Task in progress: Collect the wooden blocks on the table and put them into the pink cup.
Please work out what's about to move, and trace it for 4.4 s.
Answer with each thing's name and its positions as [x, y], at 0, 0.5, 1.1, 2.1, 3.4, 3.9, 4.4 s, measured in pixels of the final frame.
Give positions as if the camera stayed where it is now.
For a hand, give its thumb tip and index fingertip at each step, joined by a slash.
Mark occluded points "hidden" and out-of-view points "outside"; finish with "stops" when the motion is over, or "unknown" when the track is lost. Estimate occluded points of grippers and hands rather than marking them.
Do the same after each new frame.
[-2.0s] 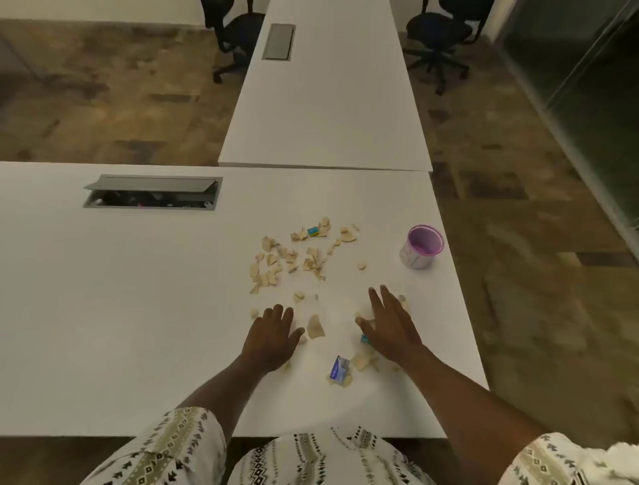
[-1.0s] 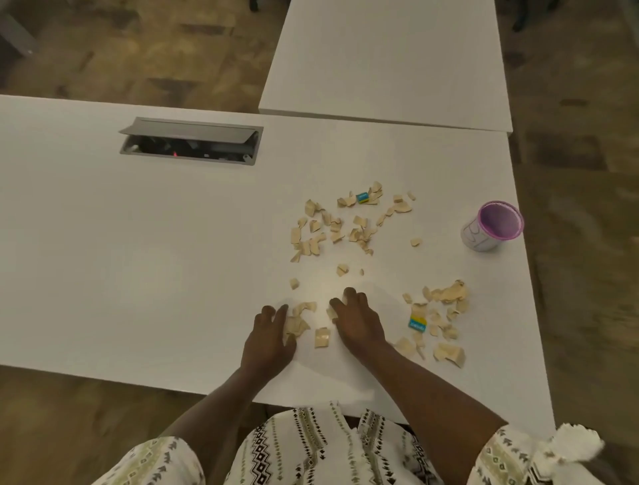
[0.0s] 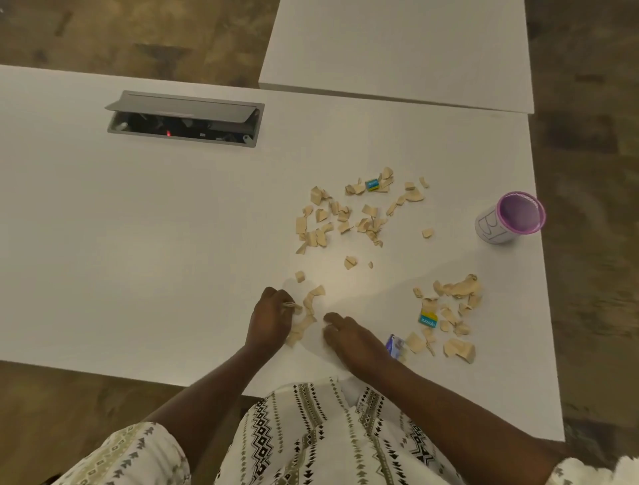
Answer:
handful of wooden pieces: [293, 306] [304, 299] [421, 236] [525, 194] hidden hidden hidden
handful of wooden pieces: [349, 300] [356, 299] [474, 231] [539, 215] [509, 218] stops
handful of wooden pieces: [309, 305] [309, 305] [309, 305] [309, 305] [309, 305] [312, 305] [322, 306]
left hand: [288, 307]/[291, 310] [301, 302]/[308, 304] [413, 238]/[422, 237] [531, 195]/[519, 189] [301, 337]/[282, 322] [314, 317]/[306, 301] [308, 313]/[314, 314]
right hand: [335, 339]/[331, 336] [354, 307]/[353, 307] [465, 240]/[461, 242] [548, 202]/[540, 201] [352, 286]/[352, 259] [309, 292]/[289, 276] [335, 296]/[329, 295]

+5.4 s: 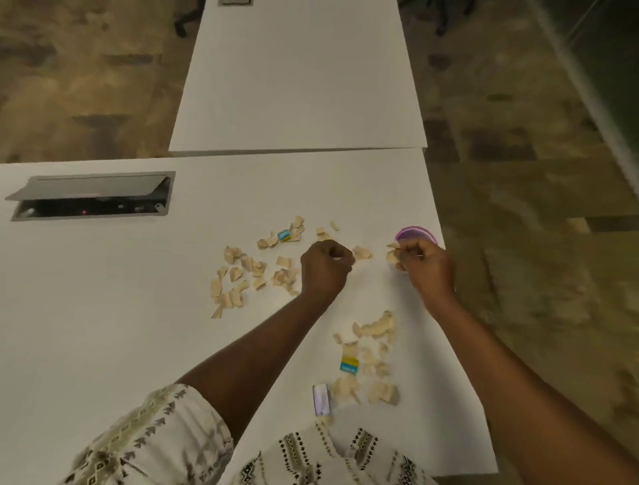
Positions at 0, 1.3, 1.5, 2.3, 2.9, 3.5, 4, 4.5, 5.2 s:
handful of wooden pieces: [394, 256] [408, 251] [408, 251] [408, 251] [408, 251] [408, 251] hidden hidden hidden
handful of wooden pieces: [377, 326] [377, 326] [377, 328] [377, 335] [393, 320] [419, 278] [421, 239] [410, 253] [410, 253]
left hand: [343, 262]/[351, 263] [350, 334]/[353, 315] [347, 352]/[359, 324] [353, 349]/[355, 333] [349, 337]/[351, 333] [339, 294]/[341, 299] [398, 244]/[398, 246] [397, 244]/[398, 246] [339, 359]/[345, 341]
right hand: [397, 252]/[398, 249] [376, 351]/[374, 311] [369, 364]/[367, 320] [388, 335]/[381, 334] [389, 320]/[389, 320] [411, 279]/[410, 276] [419, 244]/[424, 246] [429, 239]/[423, 240] [362, 350]/[360, 322]

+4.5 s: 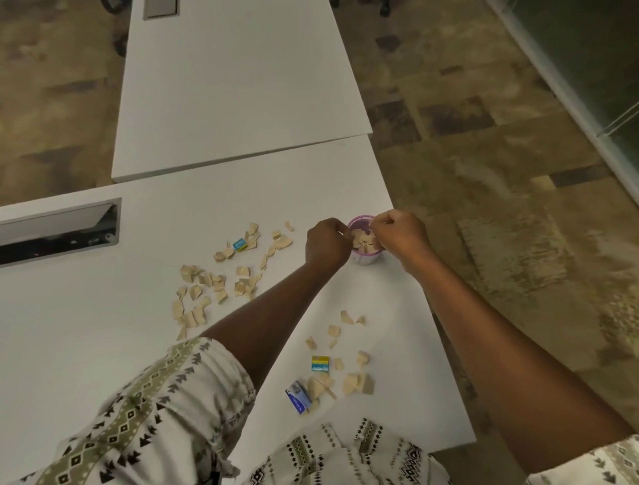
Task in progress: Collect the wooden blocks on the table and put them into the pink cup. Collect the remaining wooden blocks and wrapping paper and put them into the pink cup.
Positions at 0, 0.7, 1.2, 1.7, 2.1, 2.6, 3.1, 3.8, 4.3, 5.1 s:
blue and white wrapper: [298, 396] [298, 396] [298, 396] [298, 396] [298, 396] [298, 396] [298, 396] [303, 364] [307, 343] [360, 221]
teal and yellow wrapper: [321, 364] [321, 364] [321, 364] [321, 364] [321, 364] [321, 364] [321, 364] [316, 366] [316, 348] [314, 346]
handful of wooden pieces: [347, 319] hidden hidden [358, 295] [377, 224] [363, 240] [363, 240] [363, 240] [363, 240] hidden
handful of wooden pieces: [357, 383] [357, 383] [357, 383] [357, 383] [357, 383] [357, 383] [351, 375] [342, 364] [351, 330] [375, 230]
left hand: [347, 234]/[348, 236] [309, 357]/[315, 338] [313, 343]/[313, 335] [310, 319]/[312, 320] [347, 244]/[351, 245] [349, 272]/[342, 261] [310, 383]/[324, 349] [303, 386]/[310, 378] [311, 346]/[313, 342] [358, 229]/[355, 230]
right hand: [376, 224]/[372, 226] [331, 345]/[327, 317] [341, 355]/[331, 348] [354, 296]/[354, 295] [379, 229]/[374, 224] [364, 259]/[370, 246] [342, 385]/[347, 345] [352, 377]/[349, 377] [350, 341]/[356, 341] [383, 232]/[377, 231]

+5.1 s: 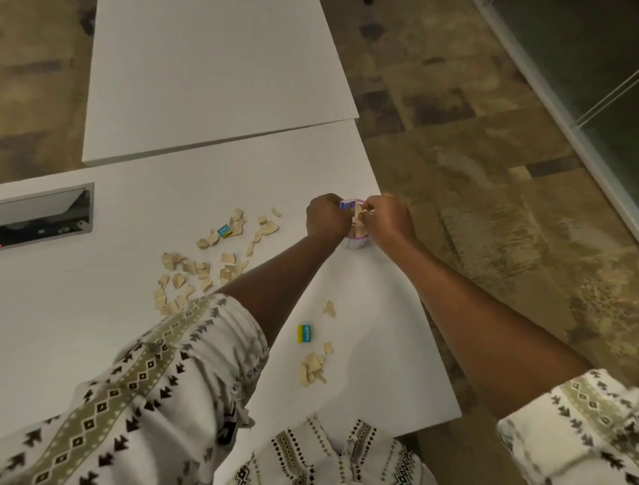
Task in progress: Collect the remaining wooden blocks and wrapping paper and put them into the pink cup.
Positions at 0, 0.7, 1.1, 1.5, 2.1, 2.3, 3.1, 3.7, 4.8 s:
teal and yellow wrapper: [305, 333] [305, 333] [305, 333] [293, 329] [267, 349] [267, 352] hidden hidden hidden
handful of wooden pieces: [313, 369] [313, 369] [313, 369] [313, 369] hidden hidden [339, 352] hidden [346, 307]
left hand: [346, 212]/[343, 214] [316, 251]/[317, 249] [309, 332]/[311, 311] [297, 332]/[294, 320] [280, 350]/[272, 334] [277, 351]/[270, 337] [294, 341]/[298, 359] [308, 361]/[305, 363] [309, 347]/[314, 341]
right hand: [371, 215]/[365, 215] [339, 251]/[344, 223] [339, 238]/[345, 220] [322, 322]/[324, 291] [316, 383]/[304, 381] [319, 369]/[306, 366] [339, 352]/[340, 352] [332, 340]/[330, 344] [356, 306]/[349, 307]

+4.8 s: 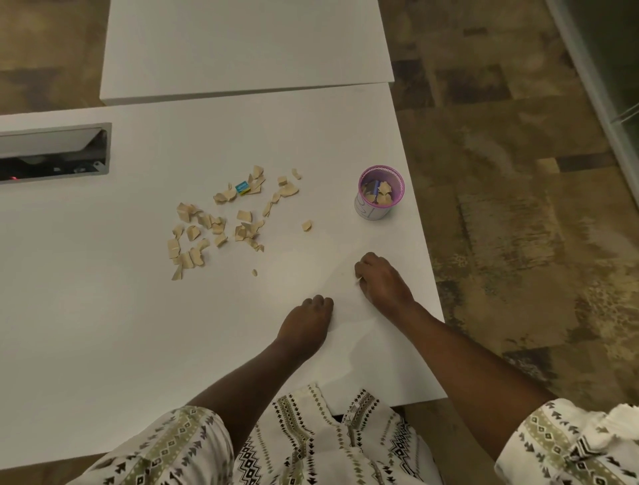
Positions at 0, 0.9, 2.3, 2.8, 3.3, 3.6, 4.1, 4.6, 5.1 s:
teal and yellow wrapper: hidden [349, 187] [368, 191] stops
handful of wooden pieces: [359, 279] [391, 187] [383, 190] [383, 190] [383, 190] [383, 190] [383, 190] hidden hidden
handful of wooden pieces: [249, 231] [249, 231] [249, 231] [249, 231] [256, 247] [275, 241] [328, 212] [389, 185] [380, 190]
handful of wooden pieces: [186, 257] [186, 257] [186, 257] [186, 257] [198, 246] [234, 233] [299, 208] [374, 179] hidden
left hand: [319, 313]/[324, 308] [362, 186]/[356, 188] [266, 256]/[266, 252] [208, 261]/[186, 241] [205, 262]/[206, 257] [210, 264]/[215, 262] [277, 212]/[285, 207] [363, 175]/[367, 181] [354, 177]/[370, 178]
right hand: [370, 280]/[363, 280] [390, 181]/[390, 184] [321, 253]/[335, 241] [249, 249]/[244, 211] [274, 256]/[263, 250] [282, 241]/[276, 243] [333, 211]/[329, 208] [396, 177]/[394, 181] [390, 171]/[384, 174]

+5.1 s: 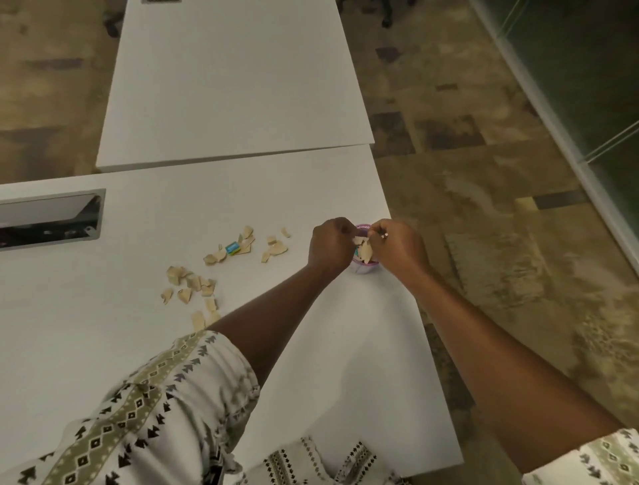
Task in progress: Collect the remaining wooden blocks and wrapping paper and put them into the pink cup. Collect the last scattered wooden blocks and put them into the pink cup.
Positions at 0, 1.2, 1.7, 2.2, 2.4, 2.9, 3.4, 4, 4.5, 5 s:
handful of wooden pieces: [181, 279] [181, 279] [181, 279] [192, 306] [197, 317] [203, 308] [283, 266] [355, 237] [362, 237] hidden
handful of wooden pieces: [206, 315] [206, 315] [197, 319] [223, 311] [234, 309] [259, 301] [331, 255] [367, 244] [361, 240] [361, 240]
left hand: [340, 240]/[355, 240] [188, 363]/[172, 349] [170, 316]/[164, 290] [178, 302]/[183, 282] [184, 321]/[183, 316] [196, 315]/[202, 317] [282, 269]/[282, 274] [351, 247]/[353, 242] [329, 261]/[326, 255] [241, 326]/[237, 315]
right hand: [375, 233]/[369, 235] [250, 343]/[267, 298] [197, 328]/[192, 283] [219, 323]/[206, 316] [238, 329]/[231, 328] [262, 297]/[252, 294] [333, 258]/[323, 251] [383, 239]/[369, 233] [351, 278]/[357, 250] [348, 253]/[359, 255]

